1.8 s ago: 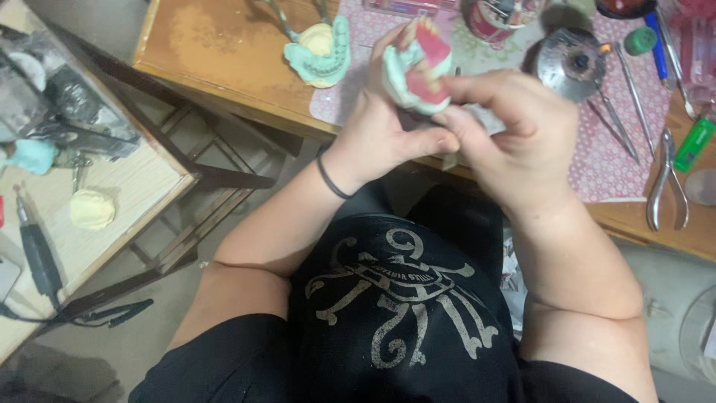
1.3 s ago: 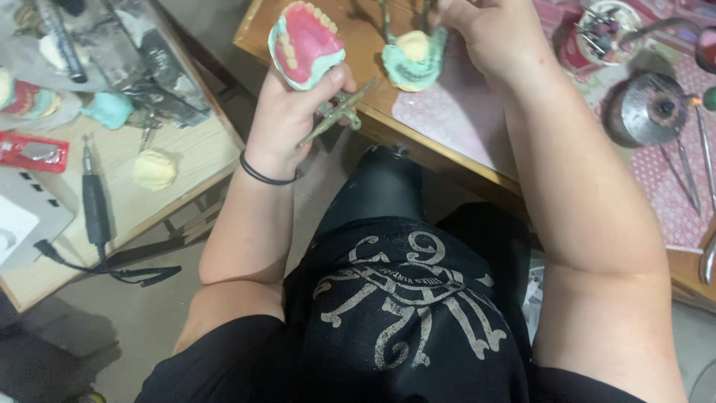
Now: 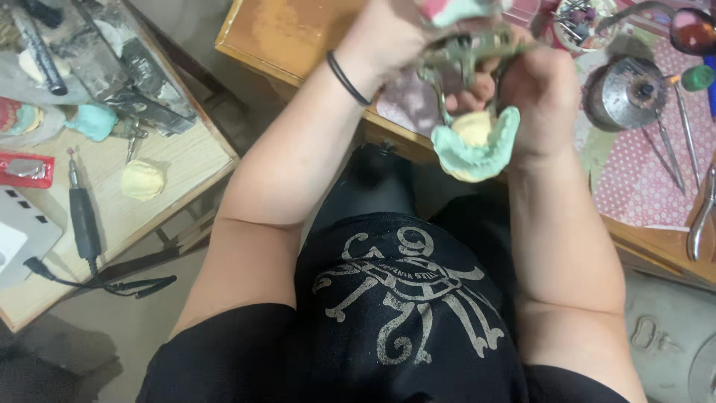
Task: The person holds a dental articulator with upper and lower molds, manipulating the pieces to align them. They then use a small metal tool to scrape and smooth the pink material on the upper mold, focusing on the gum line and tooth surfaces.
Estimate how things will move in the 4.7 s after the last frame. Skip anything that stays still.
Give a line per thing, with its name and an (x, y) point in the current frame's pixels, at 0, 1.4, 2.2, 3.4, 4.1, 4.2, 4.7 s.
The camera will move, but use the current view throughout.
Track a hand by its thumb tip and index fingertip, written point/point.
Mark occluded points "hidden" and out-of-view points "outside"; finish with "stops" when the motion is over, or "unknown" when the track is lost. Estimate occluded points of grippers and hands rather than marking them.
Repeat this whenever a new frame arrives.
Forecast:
upper dental mold with pink wax on articulator arm: (461, 9) (537, 35) (573, 106) (546, 92) (549, 89) stops
green lower dental mold on articulator base: (475, 146) (523, 169) (549, 151) (523, 144) (521, 145) stops
left hand: (476, 11)/(482, 3) (562, 57)/(562, 24) (587, 71)/(603, 63) (523, 81)/(567, 64) (495, 76)/(512, 71) (517, 113)/(518, 108) (529, 114)/(527, 106)
right hand: (523, 51)/(486, 52) (559, 199)/(570, 109) (590, 171)/(566, 84) (584, 136)/(618, 66) (550, 117)/(583, 55) stops

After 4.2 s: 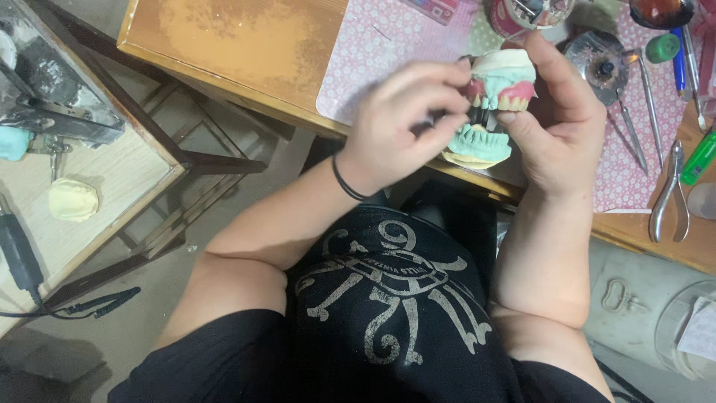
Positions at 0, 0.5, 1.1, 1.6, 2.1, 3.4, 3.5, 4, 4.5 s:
upper dental mold with pink wax on articulator arm: (501, 81) (502, 82) (505, 81) (504, 81) (503, 81) (508, 80) (516, 82) (542, 99) (549, 111)
green lower dental mold on articulator base: (478, 144) (478, 147) (482, 147) (482, 146) (483, 146) (478, 142) (485, 142) (513, 142) (520, 156)
left hand: (464, 112)/(464, 107) (478, 112)/(474, 103) (476, 103)/(470, 109) (476, 101)/(469, 109) (473, 98)/(467, 111) (498, 161)/(496, 47) (486, 151)/(510, 46) (509, 146)/(564, 67) (556, 165)/(574, 83)
right hand: (501, 114)/(534, 41) (500, 113)/(536, 44) (500, 111)/(533, 43) (499, 109)/(533, 42) (498, 111)/(534, 43) (507, 121)/(536, 44) (515, 119)/(546, 44) (564, 145)/(560, 51) (507, 199)/(577, 64)

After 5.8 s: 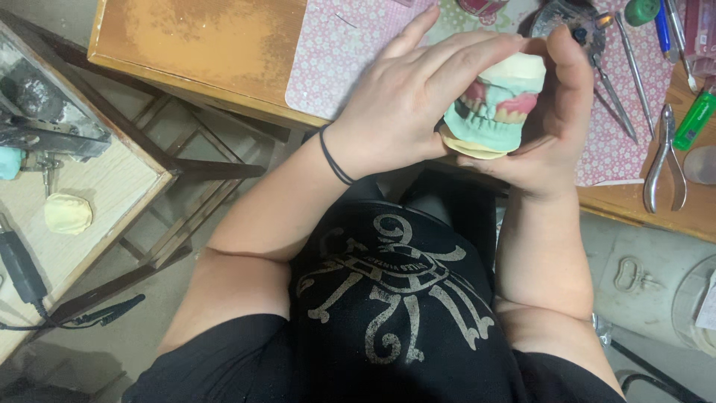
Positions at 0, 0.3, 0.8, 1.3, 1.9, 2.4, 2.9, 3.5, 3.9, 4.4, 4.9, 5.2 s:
upper dental mold with pink wax on articulator arm: (506, 87) (509, 88) (491, 63) (468, 70) (345, 128) (296, 155) (129, 209) (67, 241) (234, 149) (459, 41) (493, 42) (497, 48)
green lower dental mold on articulator base: (481, 132) (485, 132) (486, 120) (512, 94) (529, 117) (464, 57) hidden hidden hidden hidden hidden hidden
metal wax spatula: (616, 103) (616, 103) (616, 103) (616, 103) (616, 103) (616, 103) (616, 103) (616, 103) (616, 103) (644, 89) (676, 74) (662, 69)
left hand: (494, 131)/(516, 41) (485, 126)/(514, 44) (503, 131)/(486, 25) (433, 112)/(487, 13) (319, 90)/(370, 65) (364, 116)/(386, 128) (110, 124)/(164, 108) outside/(53, 119) (205, 78)/(183, 32) outside outside outside
right hand: (466, 164)/(562, 39) (465, 161)/(565, 43) (477, 145)/(561, 33) (476, 128)/(514, 35) (512, 163)/(509, 44) (475, 105)/(464, 17) (311, 155)/(379, 50) (68, 89)/(116, 120) (312, 63)/(331, 59) (630, 100)/(616, 106) (694, 60)/(652, 54) (683, 65)/(655, 57)

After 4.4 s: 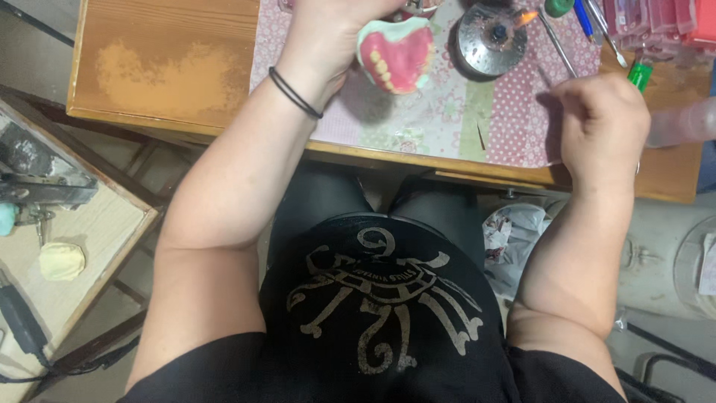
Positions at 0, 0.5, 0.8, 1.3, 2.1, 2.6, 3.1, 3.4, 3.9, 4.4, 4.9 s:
upper dental mold with pink wax on articulator arm: (397, 55) (427, 53) (429, 56) stops
metal wax spatula: (569, 81) (593, 62) (583, 60) (570, 61) (568, 56) (618, 22) (602, 45) (525, 93) (523, 99) (560, 56) (565, 57)
right hand: (569, 91)/(557, 97) (604, 47)/(573, 47) (599, 53)/(576, 49) (584, 54)/(562, 53) (591, 52)/(568, 48) (631, 9)/(614, 10) (627, 37)/(602, 37) (539, 91)/(524, 87) (538, 101)/(524, 99) (571, 45)/(559, 49) (575, 46)/(563, 49)

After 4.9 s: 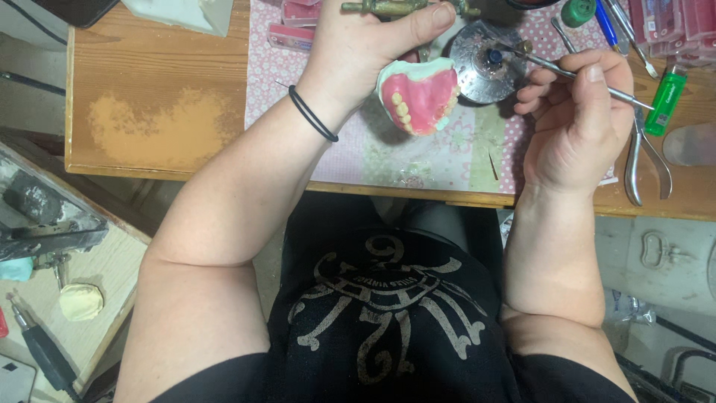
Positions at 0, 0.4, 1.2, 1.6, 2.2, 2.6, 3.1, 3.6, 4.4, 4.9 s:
metal wax spatula: (575, 76) (577, 77) (521, 148) (520, 149) (525, 143) (526, 143) (625, 26) (610, 39) (525, 134) (516, 129)
left hand: (447, 18)/(423, 17) (447, 21)/(421, 21) (448, 20)/(429, 31) (450, 21)/(426, 37) (451, 23)/(421, 35) (451, 22)/(416, 33) (452, 18)/outside (451, 18)/(424, 30) (450, 20)/(422, 29) (453, 21)/(436, 15)
right hand: (587, 67)/(572, 66) (590, 67)/(573, 67) (534, 156)/(511, 144) (533, 160)/(509, 146) (538, 152)/(512, 137) (538, 151)/(514, 138) (647, 20)/(620, 8) (647, 42)/(614, 27) (537, 140)/(511, 127) (528, 141)/(504, 122)

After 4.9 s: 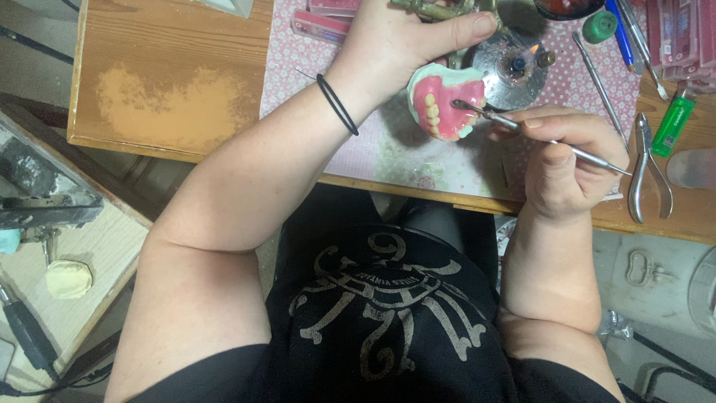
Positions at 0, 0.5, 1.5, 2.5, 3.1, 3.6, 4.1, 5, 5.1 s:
metal wax spatula: (541, 138) (550, 155) (542, 139) (586, 111) (545, 128) (571, 121) (620, 82) stops
left hand: (491, 24)/(475, 16) (489, 21)/(467, 19) (488, 29)/(479, 12) (487, 15)/(463, 19) (487, 15)/(467, 13) (485, 14)/(467, 14) (489, 19)/(464, 18) (486, 17)/(453, 19) (488, 16)/(461, 20)
right hand: (555, 151)/(529, 130) (561, 164)/(533, 148) (548, 149)/(530, 133) (612, 120)/(584, 104) (554, 134)/(536, 118) (584, 129)/(564, 112) (644, 67)/(615, 74) (645, 66)/(610, 74) (644, 66)/(609, 74)

